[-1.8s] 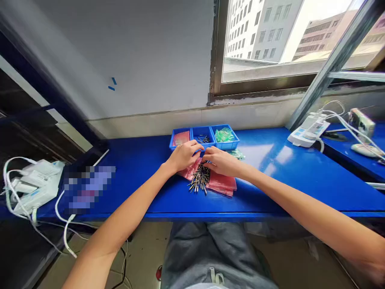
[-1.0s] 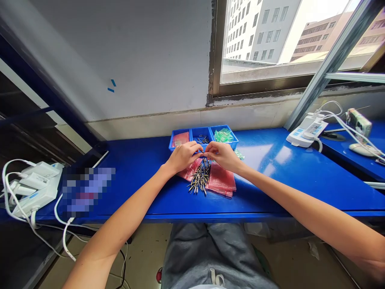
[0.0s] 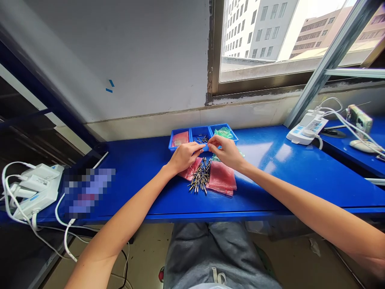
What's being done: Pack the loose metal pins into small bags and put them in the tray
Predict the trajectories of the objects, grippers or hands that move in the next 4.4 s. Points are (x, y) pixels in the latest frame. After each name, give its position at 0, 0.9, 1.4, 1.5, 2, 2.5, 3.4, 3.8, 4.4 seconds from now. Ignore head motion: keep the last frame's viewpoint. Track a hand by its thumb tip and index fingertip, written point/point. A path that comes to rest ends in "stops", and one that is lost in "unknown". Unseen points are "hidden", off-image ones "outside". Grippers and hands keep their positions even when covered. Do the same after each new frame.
left hand: (203, 151)/(208, 147) (204, 151)/(205, 146) (205, 148)/(204, 148) (205, 149)/(204, 149) (204, 151)/(204, 150) (204, 149)/(206, 149) (207, 150)/(209, 149) (200, 144)/(202, 137) (196, 145)/(200, 144)
right hand: (209, 145)/(208, 147) (202, 149)/(205, 151) (204, 151)/(204, 152) (203, 153)/(203, 154) (205, 147)/(207, 152) (203, 153)/(203, 157) (207, 150)/(203, 151) (211, 138)/(209, 141) (210, 141)/(210, 142)

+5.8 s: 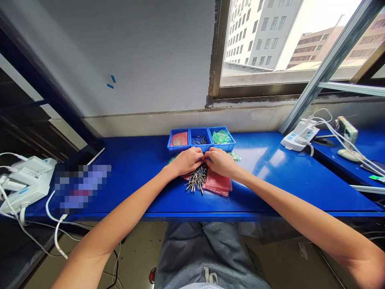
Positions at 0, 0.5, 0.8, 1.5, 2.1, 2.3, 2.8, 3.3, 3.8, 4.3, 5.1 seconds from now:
left hand: (202, 161)/(203, 162) (201, 153)/(204, 155) (201, 150)/(203, 151) (201, 151)/(204, 148) (203, 151)/(203, 145) (204, 150)/(202, 148) (202, 151)/(203, 150) (203, 149)/(201, 154) (200, 150)/(203, 148) (202, 152)/(199, 152) (206, 151)/(199, 152)
right hand: (208, 159)/(206, 162) (208, 155)/(204, 159) (206, 154)/(205, 160) (201, 152)/(202, 160) (202, 152)/(202, 155) (201, 152)/(201, 156) (206, 146)/(204, 151) (204, 151)/(205, 157) (204, 152)/(208, 161) (204, 148)/(204, 156) (203, 155)/(203, 162)

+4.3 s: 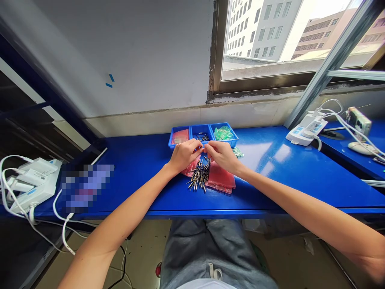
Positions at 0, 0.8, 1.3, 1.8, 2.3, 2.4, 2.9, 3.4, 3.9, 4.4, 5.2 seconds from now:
left hand: (204, 149)/(201, 149) (207, 148)/(200, 149) (199, 151)/(203, 149) (203, 150)/(205, 152) (205, 149)/(209, 148) (205, 150)/(209, 149) (197, 143)/(202, 139) (198, 147)/(203, 146) (199, 154)/(202, 154) (190, 141)/(194, 138) (183, 165)/(187, 153)
right hand: (206, 145)/(207, 153) (205, 152)/(205, 159) (207, 150)/(208, 156) (209, 143)/(208, 150) (210, 147)/(202, 147) (210, 146)/(203, 147) (213, 142)/(206, 128) (210, 144)/(205, 145) (205, 158)/(205, 159) (207, 154)/(204, 157) (228, 152)/(221, 151)

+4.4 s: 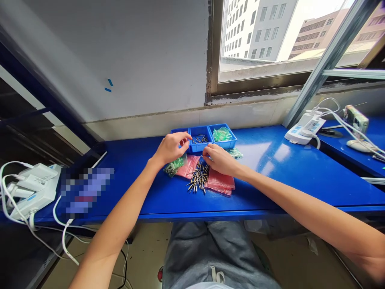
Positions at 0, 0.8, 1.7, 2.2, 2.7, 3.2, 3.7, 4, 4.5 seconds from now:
left hand: (189, 143)/(192, 140) (182, 168)/(187, 155) (202, 156)/(202, 152) (198, 149)/(199, 149) (200, 151)/(203, 149) (198, 151)/(202, 149) (200, 149)/(202, 148) (200, 152)/(202, 151) (202, 150)/(201, 149)
right hand: (206, 156)/(204, 158) (227, 153)/(220, 152) (207, 149)/(203, 148) (204, 148)/(205, 151) (201, 152)/(202, 157) (204, 150)/(201, 150) (204, 151)/(203, 155) stops

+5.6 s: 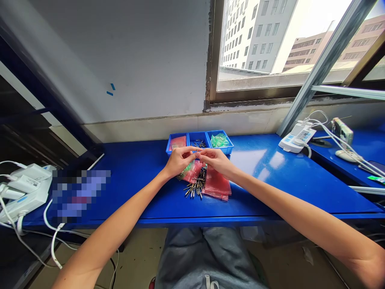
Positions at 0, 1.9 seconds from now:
left hand: (201, 154)/(202, 153) (92, 160)/(77, 162)

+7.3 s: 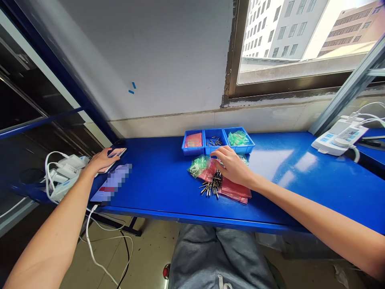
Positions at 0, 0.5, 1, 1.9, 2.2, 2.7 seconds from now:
small clear zip bag with green strip: (213, 159) (218, 155) (217, 159) (213, 152) (216, 145) (215, 147)
right hand: (216, 159)/(209, 158) (220, 153)/(216, 155) (220, 159)/(219, 162) (216, 154)/(217, 156) (219, 149)/(222, 151) (219, 148)/(216, 151)

